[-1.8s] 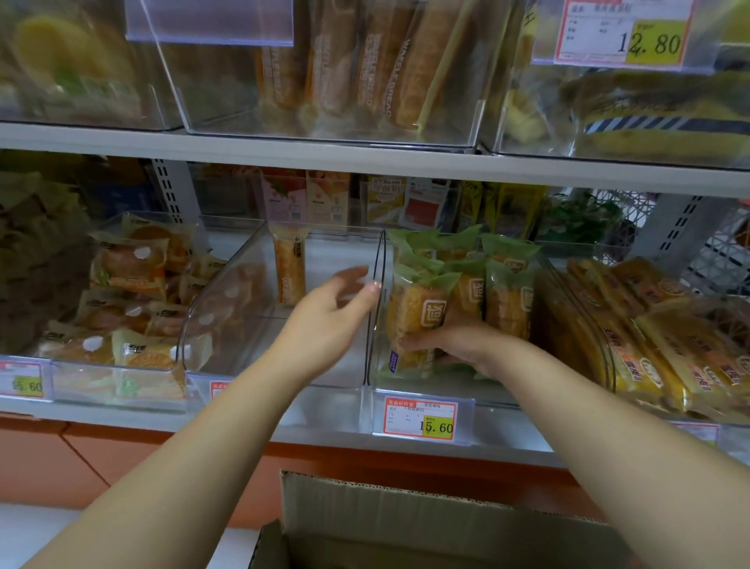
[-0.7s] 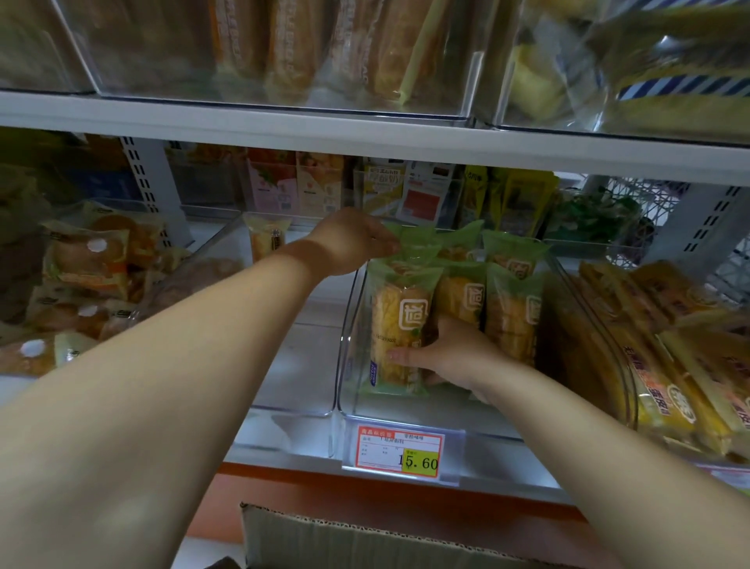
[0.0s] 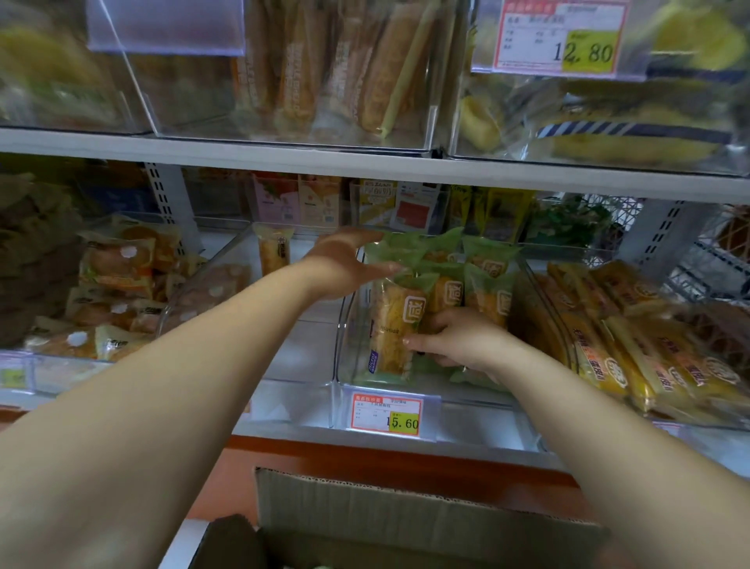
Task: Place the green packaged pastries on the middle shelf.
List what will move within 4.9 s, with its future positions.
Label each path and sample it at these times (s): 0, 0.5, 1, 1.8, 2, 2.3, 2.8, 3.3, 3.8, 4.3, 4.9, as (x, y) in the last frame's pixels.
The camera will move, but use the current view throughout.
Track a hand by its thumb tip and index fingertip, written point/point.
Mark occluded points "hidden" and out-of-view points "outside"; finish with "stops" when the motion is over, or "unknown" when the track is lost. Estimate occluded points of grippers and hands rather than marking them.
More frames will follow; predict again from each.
green packaged pastry: (396, 326) (397, 345) stops
green packaged pastry: hidden outside outside outside outside outside outside outside (353, 469) (320, 357) (346, 372)
green packaged pastry: hidden outside outside outside outside outside outside outside (554, 566) (449, 333) (441, 346)
left hand: (401, 264)/(383, 230) (398, 477)/(403, 449) outside outside outside outside outside outside (367, 456)/(380, 405) (341, 357)/(345, 326) (365, 380)/(359, 342)
right hand: (397, 341)/(414, 339) (480, 403)/(475, 398) outside outside outside outside outside outside (485, 508)/(489, 424) (432, 349)/(461, 317) (440, 332)/(469, 305)

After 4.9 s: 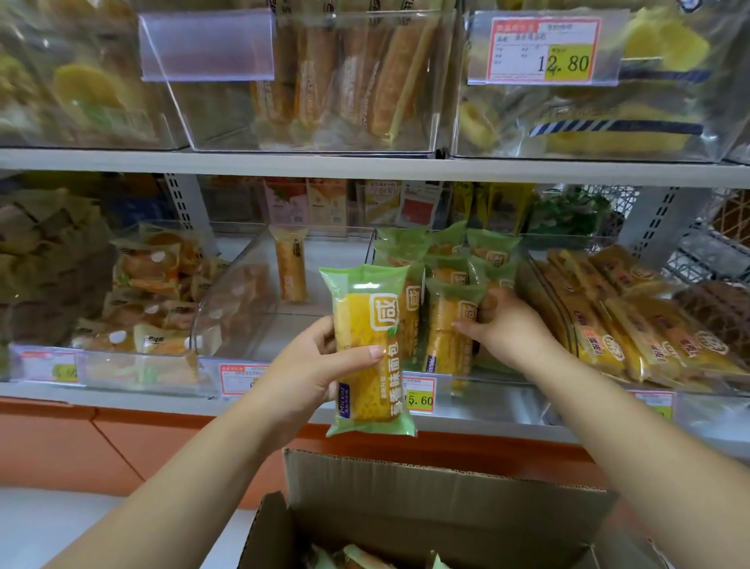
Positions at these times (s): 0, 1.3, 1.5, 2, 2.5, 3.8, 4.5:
green packaged pastry: (369, 351) (505, 340) (501, 333) (500, 336) (504, 330) stops
green packaged pastry: (451, 328) (449, 324) (448, 322) (448, 326) (449, 307) stops
left hand: (385, 359)/(376, 328) (460, 332)/(456, 263) (459, 331)/(452, 261) (460, 332)/(456, 256) (482, 444)/(486, 407) outside outside
right hand: (449, 319)/(475, 294) (504, 331)/(505, 269) (499, 324)/(498, 268) (505, 329)/(503, 263) (520, 406)/(507, 390) outside outside

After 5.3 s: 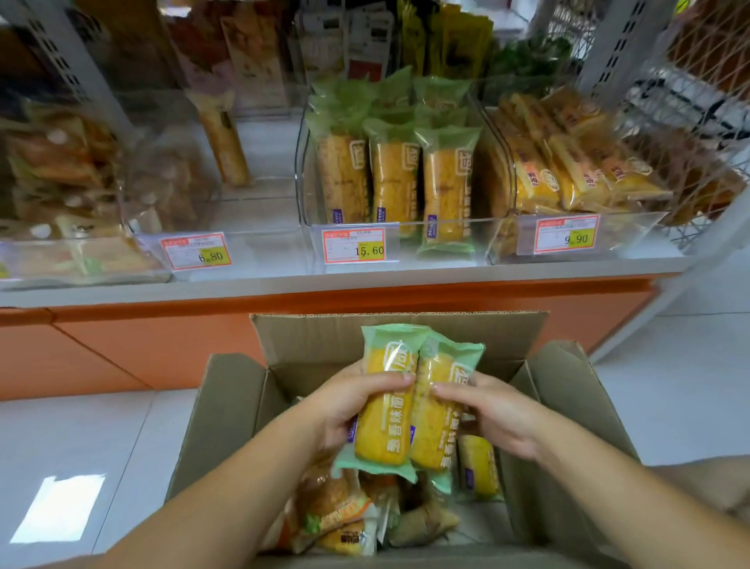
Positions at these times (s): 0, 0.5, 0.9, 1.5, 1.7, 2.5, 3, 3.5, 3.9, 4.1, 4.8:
green packaged pastry: (384, 402) (272, 240) (263, 226) (291, 223) (310, 222) (404, 188) (404, 198) stops
green packaged pastry: (439, 408) (407, 110) (345, 187) (359, 185) (347, 190) stops
green packaged pastry: (478, 463) (478, 463) (478, 463) (478, 463) (478, 463) (478, 463) (478, 463) (478, 463) (478, 463) (465, 451) (460, 462)
left hand: (418, 385)/(415, 368) (326, 232)/(292, 208) (308, 221)/(279, 200) (338, 212)/(307, 192) (355, 199)/(326, 186) (311, 204)/(308, 174) (312, 206)/(311, 174) (308, 220)/(287, 171) (349, 414)/(364, 374) (329, 442)/(340, 398) (369, 437)/(372, 399)
right hand: (431, 384)/(421, 379) (380, 129)/(408, 113) (326, 203)/(343, 195) (349, 188)/(379, 202) (386, 168)/(386, 174) (388, 209)/(397, 184) (383, 204)/(405, 201) (422, 183)/(442, 179) (469, 414)/(471, 412) (467, 441)/(484, 439) (447, 431)/(458, 439)

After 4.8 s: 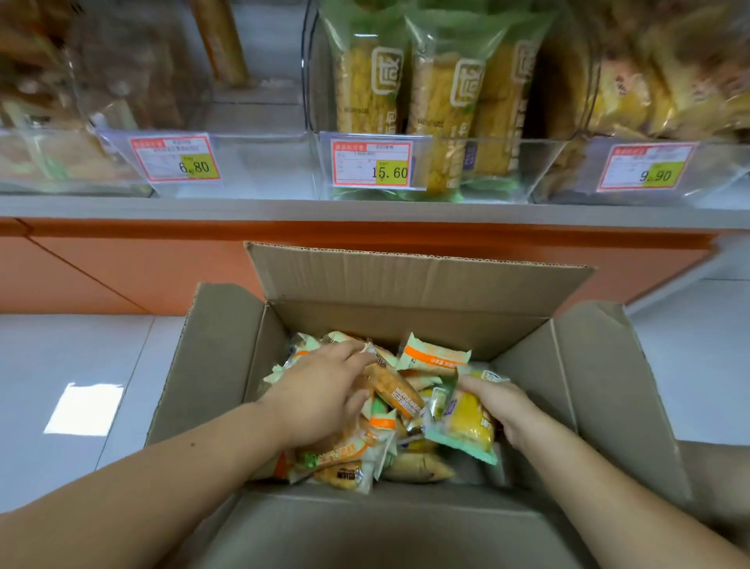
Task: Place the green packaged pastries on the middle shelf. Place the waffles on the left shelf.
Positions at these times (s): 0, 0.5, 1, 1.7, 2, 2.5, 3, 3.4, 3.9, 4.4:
green packaged pastry: (466, 417) (502, 385) outside (519, 82) (505, 117) (505, 129) (511, 123) (514, 112) stops
left hand: (372, 385)/(378, 345) (456, 401)/(448, 347) (415, 130)/(393, 47) (359, 123)/(338, 72) (363, 121)/(340, 68) (364, 119)/(345, 56) (363, 115)/(348, 54) (358, 200)/(364, 160) (344, 423)/(363, 369) (333, 432)/(344, 355)
right hand: (454, 382)/(464, 390) (469, 335)/(480, 305) outside (513, 88)/outside (501, 109)/(508, 38) (510, 22)/outside (528, 65)/(526, 18) (494, 150)/(493, 99) (427, 464)/(439, 445) (427, 438)/(430, 427)

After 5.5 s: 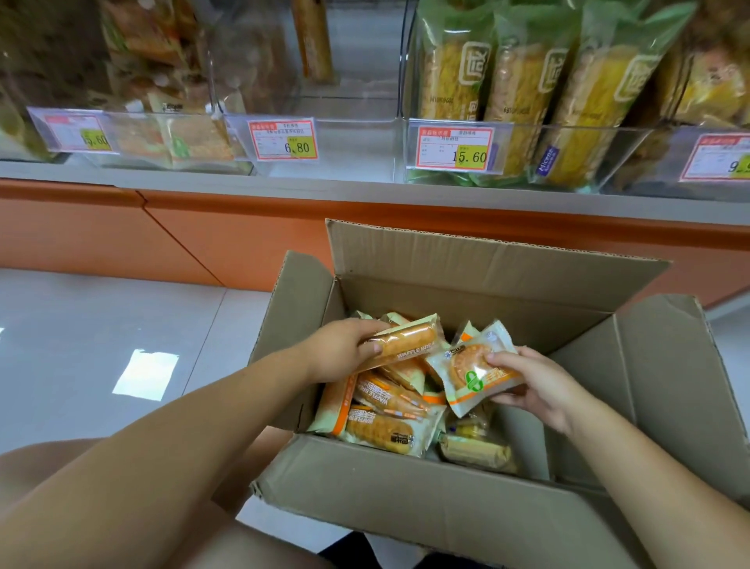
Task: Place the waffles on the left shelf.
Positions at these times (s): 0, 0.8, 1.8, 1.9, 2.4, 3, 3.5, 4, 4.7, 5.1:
round pastry in clear wrapper: (478, 367) (510, 413) (517, 405) stops
waffle in clear orange wrapper: (401, 343) (444, 390) (460, 408) stops
waffle in clear orange wrapper: (389, 397) hidden (400, 404) (409, 381) (432, 336) (393, 270) (192, 76) (142, 20) (160, 30) (168, 22)
waffle in clear orange wrapper: (384, 431) (384, 431) (385, 432) (395, 416) (458, 371) (439, 310) (292, 74) (358, 24) (358, 33) (339, 22)
left hand: (382, 343)/(394, 325) (424, 367)/(429, 357) (379, 403)/(390, 378) (386, 394)/(391, 373) (427, 352)/(433, 349) (423, 309)/(416, 273) (248, 103)/(221, 64) (198, 48)/(156, 21) (207, 56)/(167, 27) (212, 52)/(169, 18)
right hand: (485, 358)/(486, 354) (511, 404)/(519, 387) (401, 440)/(425, 440) (419, 420)/(436, 421) (491, 333)/(492, 339) (460, 229)/(455, 239) (243, 43)/(258, 28) outside/(352, 9) outside/(363, 5) outside

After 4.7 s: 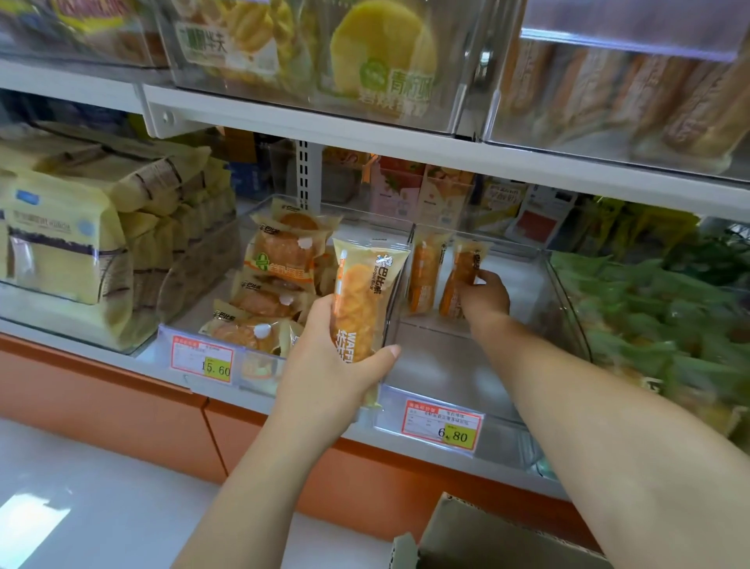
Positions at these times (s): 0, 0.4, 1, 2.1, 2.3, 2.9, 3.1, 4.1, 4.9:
waffle in clear orange wrapper: outside outside outside outside outside outside outside outside (436, 293)
waffle in clear orange wrapper: (361, 314) (372, 310) (511, 276) (499, 292) (499, 292) (499, 292) (499, 292) (499, 292) hidden
waffle in clear orange wrapper: hidden hidden hidden hidden outside outside outside outside (358, 314)
left hand: (399, 344)/(365, 311) (408, 344)/(372, 305) (403, 340)/(375, 287) (462, 391)/(449, 333) (558, 565)/(553, 492) outside outside outside (371, 359)/(357, 321)
right hand: (461, 267)/(477, 269) (467, 247)/(482, 250) (512, 260)/(516, 233) (556, 318)/(546, 276) (624, 557)/(602, 532) outside outside outside (430, 282)/(453, 266)

